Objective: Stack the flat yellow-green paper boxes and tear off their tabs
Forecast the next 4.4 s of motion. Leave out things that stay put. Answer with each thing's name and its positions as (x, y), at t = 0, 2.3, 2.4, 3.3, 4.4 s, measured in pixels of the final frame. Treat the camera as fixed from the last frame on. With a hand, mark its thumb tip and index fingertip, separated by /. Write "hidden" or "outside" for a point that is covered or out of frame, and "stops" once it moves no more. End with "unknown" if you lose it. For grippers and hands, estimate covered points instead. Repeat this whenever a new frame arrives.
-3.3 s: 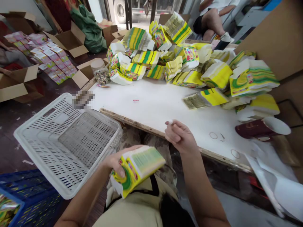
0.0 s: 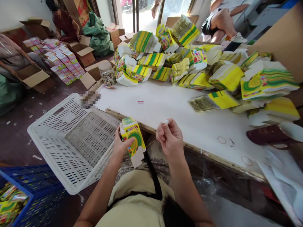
stack of flat yellow-green boxes: (133, 139) (129, 126) (134, 116) (154, 108) (152, 115)
left hand: (133, 138)/(124, 126) (120, 114)/(126, 113) (130, 107)/(132, 103) (161, 119)/(164, 100) (159, 126)/(166, 106)

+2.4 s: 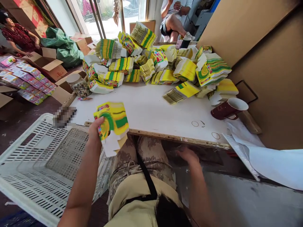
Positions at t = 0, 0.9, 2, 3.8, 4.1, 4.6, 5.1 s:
stack of flat yellow-green boxes: (112, 125) (133, 112) (133, 118) stops
stack of flat yellow-green boxes: (148, 70) (148, 70) (143, 68) hidden (122, 96) (116, 95) (116, 95)
stack of flat yellow boxes: (160, 59) (160, 59) (160, 59) (160, 59) (160, 59) (144, 67) (138, 71)
left hand: (105, 118)/(108, 113) (142, 120)/(141, 102) (142, 127)/(143, 107) stops

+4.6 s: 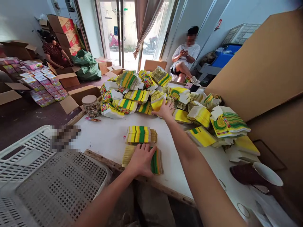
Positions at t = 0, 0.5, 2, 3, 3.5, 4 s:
stack of flat yellow-green boxes: (143, 159) (143, 159) (143, 160) (144, 148) (141, 146) (158, 157)
stack of flat yellow boxes: (160, 102) (155, 106) (138, 122) (140, 117) stops
left hand: (152, 174)/(156, 148) (152, 174)/(156, 148) (152, 175)/(154, 149) (149, 150)/(144, 131) (143, 141)/(143, 134) (161, 155)/(149, 134)
right hand: (151, 112)/(165, 99) (154, 115)/(163, 98) (145, 136)/(141, 124) (178, 152)/(187, 137) (164, 159)/(161, 136) (161, 166)/(159, 136)

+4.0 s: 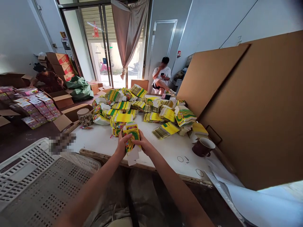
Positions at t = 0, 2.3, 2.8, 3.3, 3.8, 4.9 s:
stack of flat yellow-green boxes: (132, 139) (136, 134) (136, 137) (128, 148) (132, 148) (124, 145)
left hand: (131, 134)/(126, 126) (138, 130)/(140, 130) unknown
right hand: (132, 140)/(134, 127) (140, 135)/(141, 132) (136, 143)/(139, 126) (132, 158)/(128, 140) (136, 159)/(139, 140) (130, 153)/(132, 139)

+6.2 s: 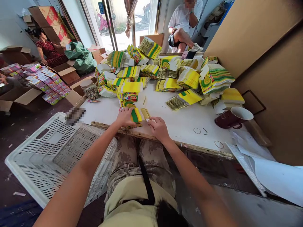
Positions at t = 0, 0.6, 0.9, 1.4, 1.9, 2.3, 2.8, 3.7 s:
left hand: (136, 126)/(134, 109) (136, 125)/(133, 109) (137, 123)/(133, 108) (136, 122)/(131, 108) (135, 122)/(130, 108) (135, 123)/(131, 109) (138, 125)/(132, 110) (140, 120)/(132, 109)
right hand: (150, 124)/(146, 122) (148, 121)/(146, 122) (146, 120)/(146, 118) (140, 121)/(141, 123) (137, 122)/(136, 124) (138, 123)/(144, 123) (144, 123)/(144, 122) (144, 134)/(148, 133)

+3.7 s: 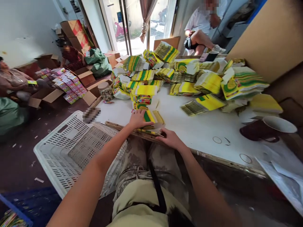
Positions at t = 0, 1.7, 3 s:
right hand: (157, 136)/(162, 136) (151, 124)/(149, 126) (160, 121)/(160, 120)

